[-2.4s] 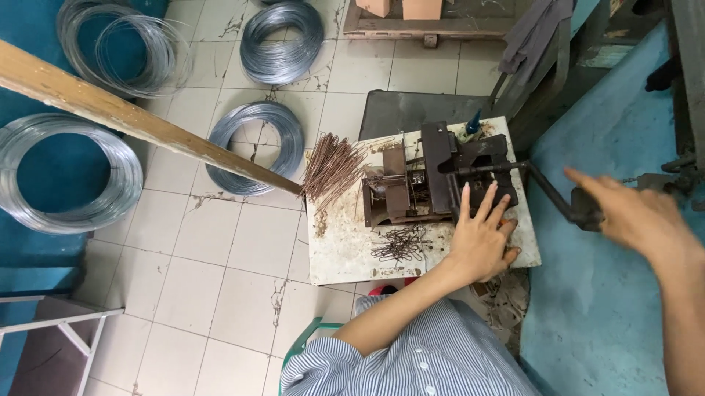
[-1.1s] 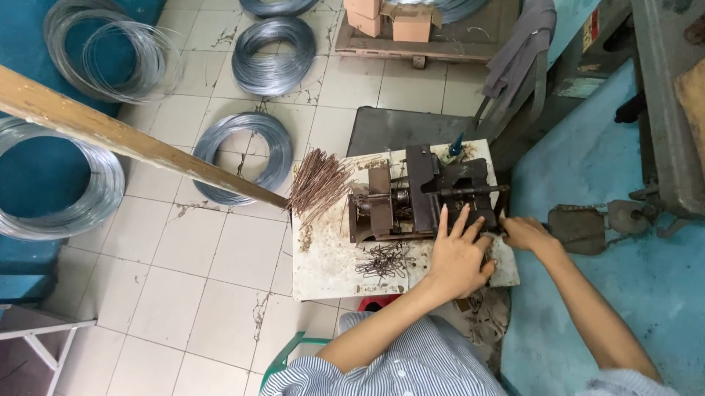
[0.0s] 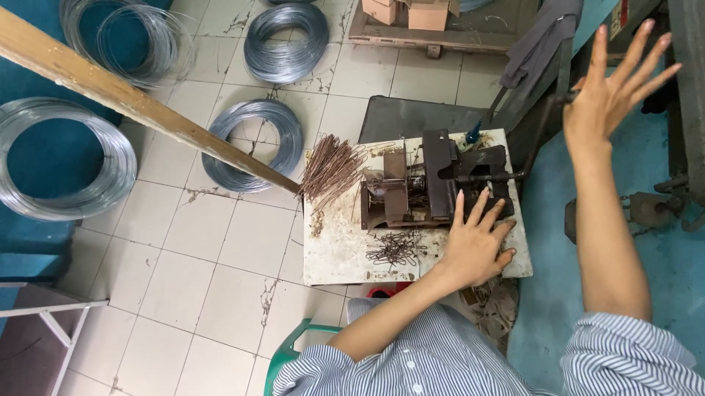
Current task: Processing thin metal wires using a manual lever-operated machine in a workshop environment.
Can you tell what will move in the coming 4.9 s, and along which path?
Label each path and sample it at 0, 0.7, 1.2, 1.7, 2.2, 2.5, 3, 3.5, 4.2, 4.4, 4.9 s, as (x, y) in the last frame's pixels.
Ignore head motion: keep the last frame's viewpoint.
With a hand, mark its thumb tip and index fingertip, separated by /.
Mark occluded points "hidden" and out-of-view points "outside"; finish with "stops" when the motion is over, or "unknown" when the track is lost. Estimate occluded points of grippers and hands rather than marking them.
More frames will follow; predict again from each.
black metal crank handle with shaft: (538, 140) (516, 179) (525, 210) (551, 174) (540, 138) (518, 173) (520, 186) (526, 211) (552, 174) (547, 150) (531, 136)
left hand: (517, 252)/(513, 221) (516, 252)/(512, 223) (515, 254)/(509, 227) (517, 257)/(509, 231) (519, 260)/(511, 235) (517, 257)/(508, 233) (517, 252)/(508, 226) stops
right hand: (612, 58)/(603, 26) (520, 189)/(513, 153) (543, 259)/(533, 238) (620, 178)/(604, 128) (578, 90)/(593, 51) (537, 151)/(526, 112) (520, 224)/(516, 201) (538, 270)/(547, 255) (605, 177)/(589, 137) (599, 130)/(592, 85) (557, 88)/(567, 57)

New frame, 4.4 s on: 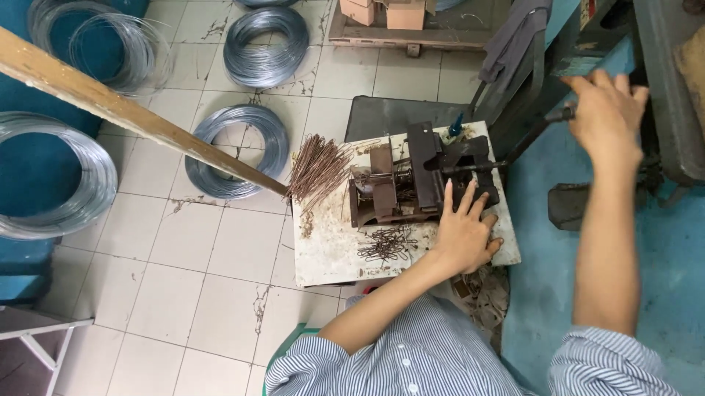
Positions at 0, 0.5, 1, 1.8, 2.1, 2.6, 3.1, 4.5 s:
black metal crank handle with shaft: (527, 141) (510, 127) (495, 148) (507, 185) (516, 198) (522, 181) (524, 142) (501, 176)
left hand: (505, 241)/(495, 216) (505, 237)/(495, 215) (505, 232)/(496, 211) (500, 231)/(492, 206) (503, 232)/(495, 207) (501, 242)/(497, 214) (485, 248)/(502, 218) (491, 234)/(487, 209)
right hand: (574, 119)/(565, 76) (532, 80)/(540, 50) (508, 143)/(498, 122) (514, 230)/(514, 219) (537, 255)/(542, 236) (573, 224)/(580, 205) (586, 129)/(597, 117) (505, 203)/(505, 192)

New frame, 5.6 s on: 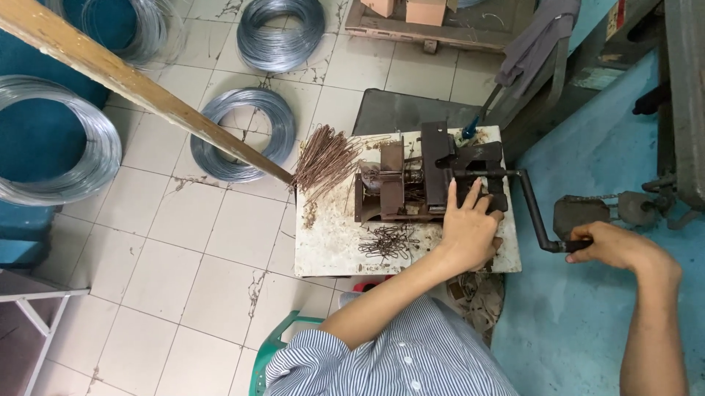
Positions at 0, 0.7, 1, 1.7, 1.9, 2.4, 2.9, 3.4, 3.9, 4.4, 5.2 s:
black metal crank handle with shaft: (532, 206) (521, 207) (510, 189) (522, 193) (522, 193) (522, 193) (522, 193) (522, 193) (510, 180) (516, 176) (522, 177)
hinged dark metal clamp lever: (438, 172) (438, 172) (438, 172) (438, 172) (444, 176) (451, 138) (421, 70) stops
left hand: (500, 245)/(500, 219) (470, 240)/(479, 242) (466, 245)/(473, 245) (462, 247)/(480, 234) (440, 219)/(449, 213) (405, 195)/(392, 183) (404, 195)/(393, 182) (406, 186)/(402, 174) (401, 186)/(409, 167) (400, 186)/(409, 170) (420, 175)/(420, 172)
right hand: (564, 260)/(574, 236) (528, 254)/(530, 242) (504, 220)/(509, 204) (499, 216)/(513, 198) (456, 228)/(457, 213) (438, 137)/(448, 124) (416, 39)/(427, 24) (437, 118)/(446, 118) (521, 155)/(507, 169) (523, 160)/(513, 169) (542, 163)/(527, 172)

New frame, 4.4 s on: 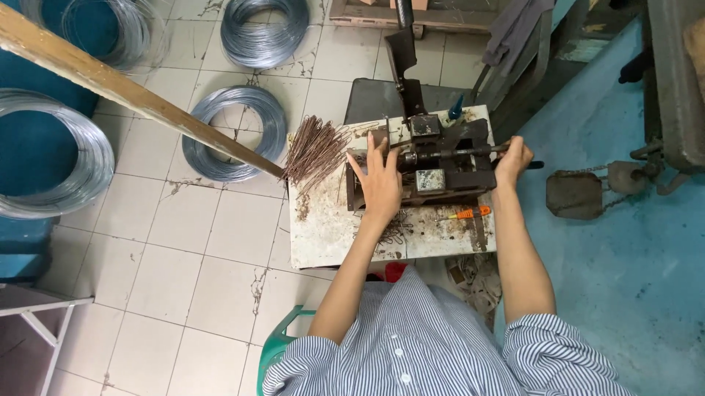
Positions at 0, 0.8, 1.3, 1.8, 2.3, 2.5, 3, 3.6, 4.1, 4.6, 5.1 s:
black metal crank handle with shaft: (507, 151) (512, 150) (516, 150) (514, 156) (516, 132) (514, 134) (511, 145) (514, 154) (513, 155) (511, 153) (502, 151)
left hand: (390, 168)/(398, 151) (410, 157)/(410, 152) (406, 152)/(406, 147) (406, 153)/(404, 153) (405, 154)/(403, 154) (404, 153)/(400, 156) (401, 154)/(398, 152) (395, 156)/(395, 153) (404, 160)/(407, 160) (386, 171)/(389, 160) (331, 199)/(330, 198)
right hand: (515, 136)/(505, 146) (533, 137)/(519, 148) (534, 137)/(519, 147) (519, 135)/(524, 151) (519, 136)/(531, 123) (520, 136)/(532, 123) (521, 133)/(515, 129) (525, 133)/(515, 151) (526, 134)/(516, 148) (536, 135)/(520, 147) (493, 139)/(508, 141)

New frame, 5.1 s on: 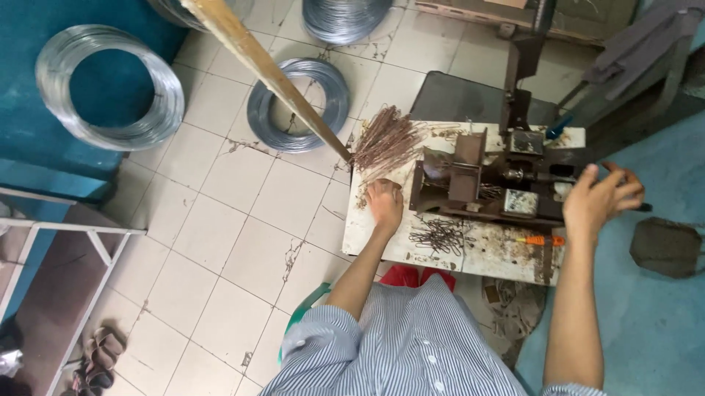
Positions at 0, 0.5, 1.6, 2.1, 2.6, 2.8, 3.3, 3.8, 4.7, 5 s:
black metal crank handle with shaft: (604, 181) (618, 190) stops
short thin copper-colored wire: hidden hidden hidden (400, 188) (401, 171) (399, 165) (396, 151) (443, 155) (525, 163) (519, 160)
left hand: (396, 191)/(395, 190) (392, 201)/(395, 192) (397, 188)/(397, 188) (401, 195)/(403, 192) (397, 181)/(391, 161) (403, 172)/(404, 166) (397, 176)/(397, 171) (405, 179)/(393, 169) (479, 184)/(463, 167) (479, 182)/(465, 167)
right hand: (596, 167)/(612, 171) (517, 180)/(521, 170) (424, 199)/(423, 188) (395, 179)/(400, 164) (405, 174)/(402, 170) (401, 169)/(401, 164) (394, 155)/(395, 152) (453, 156)/(451, 151) (536, 175)/(538, 168) (529, 169)/(529, 165)

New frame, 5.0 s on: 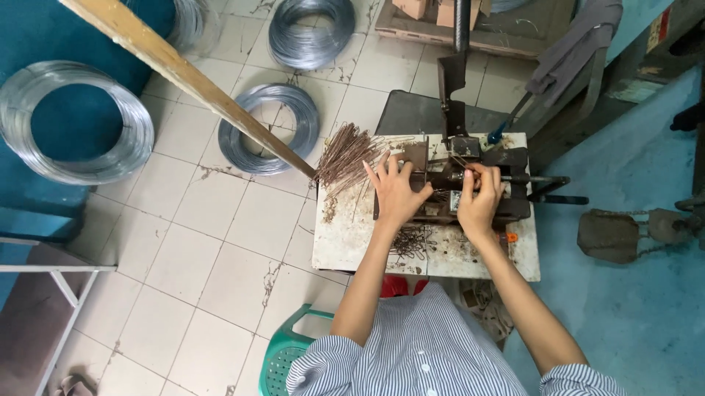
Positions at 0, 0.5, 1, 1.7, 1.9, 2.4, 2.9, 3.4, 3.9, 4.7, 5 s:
short thin copper-colored wire: (459, 164) (452, 167) (444, 174) (427, 175) (436, 173) (445, 177) (442, 181) (426, 199) (430, 214) hidden hidden
left hand: (427, 187)/(413, 174) (429, 186)/(411, 174) (430, 188)/(404, 156) (432, 185)/(416, 175) (433, 183)/(415, 171) (433, 185)/(418, 177) (420, 177)/(418, 178) (426, 187)/(420, 176) (430, 203)/(417, 182) (429, 200)/(433, 170) (429, 200)/(432, 178)
right hand: (469, 172)/(468, 168) (461, 172)/(461, 170) (454, 175)/(455, 173) (435, 179)/(434, 177) (448, 181)/(447, 175) (465, 181)/(470, 178) (459, 201)/(460, 196) (422, 222)/(422, 216) (421, 231)/(422, 214) (545, 179)/(572, 181) (550, 187)/(569, 182)

